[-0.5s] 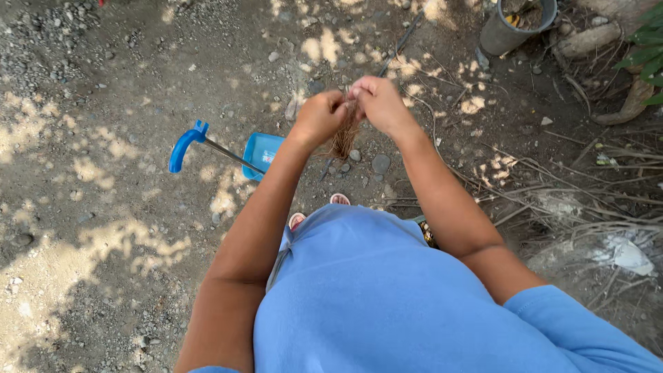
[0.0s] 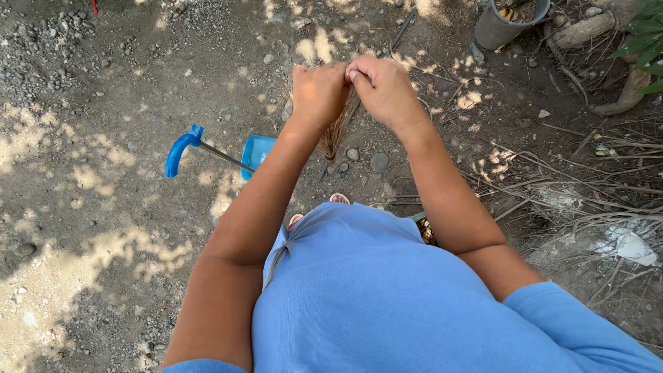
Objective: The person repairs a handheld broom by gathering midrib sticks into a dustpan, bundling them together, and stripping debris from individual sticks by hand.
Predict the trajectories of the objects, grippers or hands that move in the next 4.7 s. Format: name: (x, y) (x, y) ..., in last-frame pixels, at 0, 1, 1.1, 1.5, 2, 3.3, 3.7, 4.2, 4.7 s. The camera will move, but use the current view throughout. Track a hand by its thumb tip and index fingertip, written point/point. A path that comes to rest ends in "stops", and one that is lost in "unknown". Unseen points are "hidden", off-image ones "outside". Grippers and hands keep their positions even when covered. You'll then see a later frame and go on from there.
brown midrib stick broom: (336, 130) (340, 97) (335, 89) (333, 88) (357, 80) (351, 107) (349, 102) (345, 110) (338, 94)
left hand: (346, 77)/(343, 80) (325, 62)/(317, 37) (295, 78)/(276, 51) (332, 144)/(308, 120) (336, 113)/(338, 113) (335, 122)/(334, 133) (340, 119)/(338, 132) (314, 120)/(323, 130) (353, 128)/(347, 118)
right hand: (354, 71)/(350, 71) (351, 84)/(354, 87) (357, 78)/(362, 77) (351, 76)/(354, 80) (361, 88)/(360, 83) (399, 68)/(399, 60) (359, 103)/(360, 78) (411, 68)/(410, 35) (359, 98)/(348, 78)

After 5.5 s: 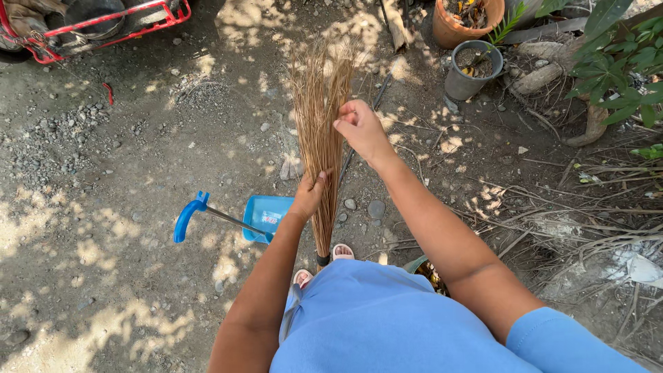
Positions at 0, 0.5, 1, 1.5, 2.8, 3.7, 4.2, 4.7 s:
brown midrib stick broom: (321, 155) (315, 159) (327, 144) (324, 161) (324, 139) (317, 136) (311, 165) (305, 173)
left hand: (324, 174)/(331, 168) (273, 162)/(285, 172) (326, 146)/(320, 137) (289, 154)/(292, 156) (335, 156)/(331, 155) (333, 161)/(320, 140) (319, 180)/(318, 181) (312, 193)/(306, 185)
right hand: (342, 123)/(342, 113) (388, 113)/(389, 134) (347, 125)/(347, 142) (381, 119)/(379, 135) (345, 133)/(341, 138) (343, 136)/(341, 143) (360, 79)/(357, 92) (338, 115)/(338, 117)

